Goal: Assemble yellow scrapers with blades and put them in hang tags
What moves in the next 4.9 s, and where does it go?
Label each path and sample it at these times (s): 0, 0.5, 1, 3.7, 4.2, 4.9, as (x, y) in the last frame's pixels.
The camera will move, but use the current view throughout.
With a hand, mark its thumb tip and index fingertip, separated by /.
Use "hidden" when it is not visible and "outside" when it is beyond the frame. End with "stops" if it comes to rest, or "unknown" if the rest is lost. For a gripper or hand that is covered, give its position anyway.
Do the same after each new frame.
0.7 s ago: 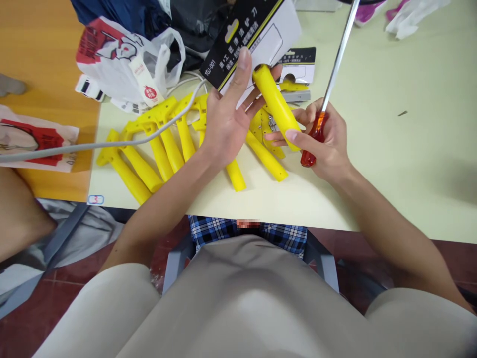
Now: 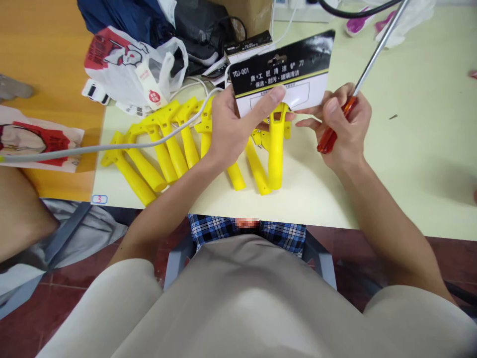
red-handled screwdriver: (351, 99) (366, 96) (459, 57) (441, 93) (391, 100) (367, 107)
assembled yellow scraper: (277, 142) (281, 160) (335, 147) hidden hidden (379, 127)
black and white hang tag: (282, 75) (290, 105) (356, 89) (391, 91) stops
yellow scraper handle: (253, 162) (253, 162) (253, 162) (389, 43) (359, 66) (342, 107)
left hand: (289, 84)/(274, 92) (298, 106)/(289, 107) (293, 102)/(292, 106) unknown
right hand: (323, 98)/(329, 108) (322, 95)/(343, 105) (369, 80)/(422, 69) (378, 78)/(412, 104) (350, 101)/(353, 100) (330, 114)/(334, 113)

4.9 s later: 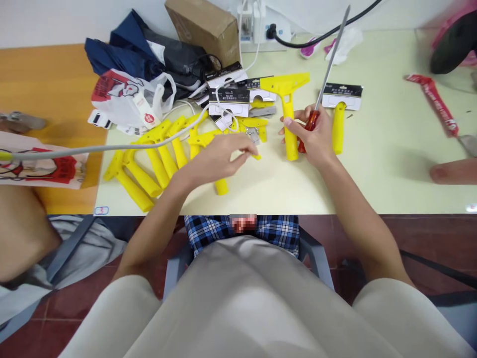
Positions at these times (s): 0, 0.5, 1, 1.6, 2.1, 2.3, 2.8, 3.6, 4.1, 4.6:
red-handled screwdriver: (316, 109) (309, 115) (303, 118) (299, 120) (295, 123) (292, 125) (286, 130) (288, 130) stops
yellow scraper handle: (288, 111) (287, 121) (278, 122) (275, 125) (272, 136) (270, 141) (266, 146) stops
yellow scraper cover plate: (252, 149) (249, 146) (248, 133) (246, 114) (240, 101) (239, 102) (236, 104) (246, 113) (250, 115) (263, 121)
left hand: (249, 155)/(256, 160) (252, 151)/(254, 149) (250, 131)/(258, 141) (242, 127)/(249, 109) (244, 110)/(230, 82) (241, 110)/(219, 75) (229, 101)/(217, 108) (245, 114)/(241, 106) (247, 111)/(239, 113) (256, 117)/(255, 115)
right hand: (286, 118)/(297, 117) (284, 118)/(291, 121) (277, 121)/(288, 121) (274, 123)/(292, 126) (270, 130)/(287, 131) (265, 140)/(286, 133) (260, 150)/(281, 140) (262, 151)/(282, 139) (264, 147)/(284, 138) (269, 131)/(282, 139)

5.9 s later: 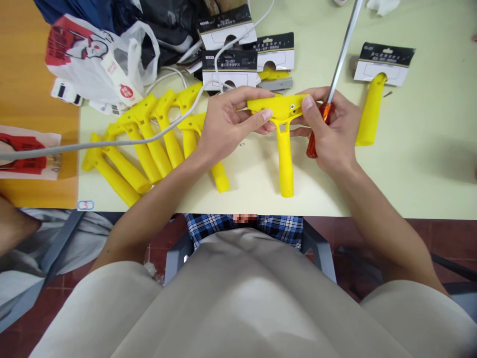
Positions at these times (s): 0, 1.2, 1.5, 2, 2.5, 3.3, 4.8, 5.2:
red-handled screwdriver: (328, 104) (319, 107) (319, 107) (319, 105) (322, 104) (325, 103) (348, 92) (354, 90)
yellow scraper handle: (284, 142) (285, 151) (282, 148) (279, 147) (280, 148) (285, 146) (305, 134) (306, 131)
yellow scraper cover plate: (279, 105) (280, 116) (282, 113) (281, 112) (283, 112) (284, 110) (306, 90) (312, 84)
left hand: (279, 117)/(275, 100) (278, 131)/(281, 105) (279, 126)/(284, 106) (277, 126)/(278, 102) (276, 121)/(277, 105) (272, 109)/(270, 96) (274, 98)/(280, 114) (283, 55)/(286, 67)
right hand: (308, 95)/(298, 99) (300, 103)/(289, 103) (301, 102)/(290, 104) (302, 101)/(295, 106) (304, 97)/(300, 108) (305, 97)/(300, 104) (326, 82)/(321, 90) (329, 82)/(327, 86)

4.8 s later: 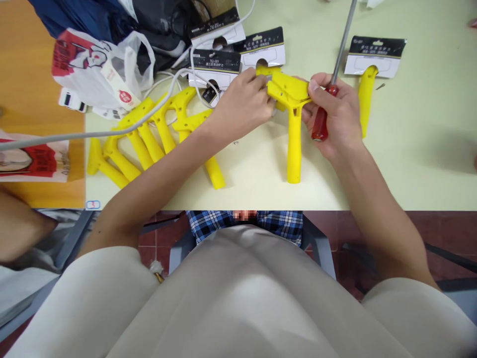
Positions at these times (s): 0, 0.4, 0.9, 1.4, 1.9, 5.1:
red-handled screwdriver: (332, 87) (338, 84) (315, 95) (310, 100) (284, 82) (281, 34)
yellow scraper handle: (295, 129) (295, 126) (285, 141) (283, 147) (268, 137) (232, 130)
yellow scraper cover plate: (292, 87) (297, 80) (275, 103) (269, 116) (253, 107) (242, 88)
gray metal blade: hidden (258, 67) (253, 71) (265, 97) (248, 95) (261, 77)
left hand: (264, 96)/(272, 111) (268, 54)/(272, 65) (259, 52)/(262, 69) (267, 102)/(269, 94) (253, 110)/(253, 88) (237, 80)/(247, 81)
right hand: (310, 78)/(308, 86) (312, 78)/(314, 82) (292, 91)/(291, 94) (280, 105)/(287, 99) (259, 103)/(267, 96) (265, 70)/(274, 64)

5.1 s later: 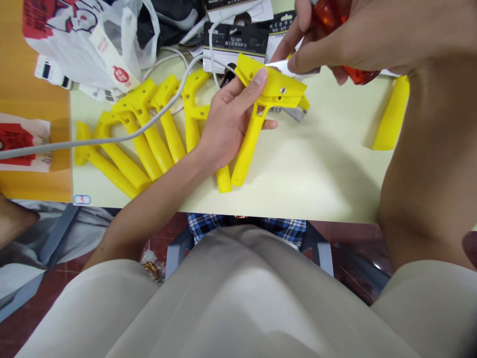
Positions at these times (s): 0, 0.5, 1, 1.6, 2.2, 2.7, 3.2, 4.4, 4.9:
red-handled screwdriver: (326, 15) (315, 13) (316, 13) (316, 14) (312, 30) (312, 25) (311, 27) (298, 40) (302, 43)
yellow scraper cover plate: (273, 81) (266, 71) (266, 71) (278, 79) (281, 89) (280, 89) (282, 93) stops
gray metal blade: (291, 68) (286, 59) (282, 61) (276, 64) (283, 76) (278, 68) (281, 72) (278, 77) (288, 85)
left hand: (268, 69)/(281, 73) (266, 62)/(270, 70) (264, 65)/(270, 70) (266, 76)/(284, 79) (276, 87)/(287, 90) (276, 93)/(288, 88) (278, 94)/(288, 96) (279, 89)/(288, 90) (275, 85)/(285, 96)
right hand: (299, 60)/(307, 53) (290, 53)/(287, 41) unknown

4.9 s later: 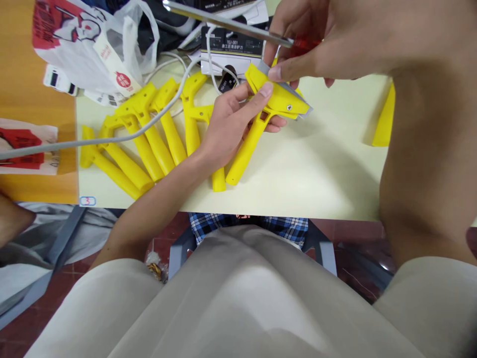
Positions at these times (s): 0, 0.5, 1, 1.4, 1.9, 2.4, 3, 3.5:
red-handled screwdriver: (296, 44) (300, 48) (293, 48) (294, 37) (283, 39) (285, 46) (283, 37) (282, 38)
left hand: (271, 85)/(281, 95) (270, 86)/(279, 93) (273, 85)/(283, 98) (271, 74)/(278, 99) (266, 72)/(279, 86) (273, 78)/(284, 89) (274, 89)/(277, 90) (273, 89)/(278, 89)
right hand: (286, 74)/(268, 60) (289, 79)/(280, 73) (280, 76)/(272, 74) (275, 67)/(269, 67) (267, 65)/(261, 62) (273, 71)/(268, 75) (259, 76)/(272, 65) (259, 79)/(265, 63)

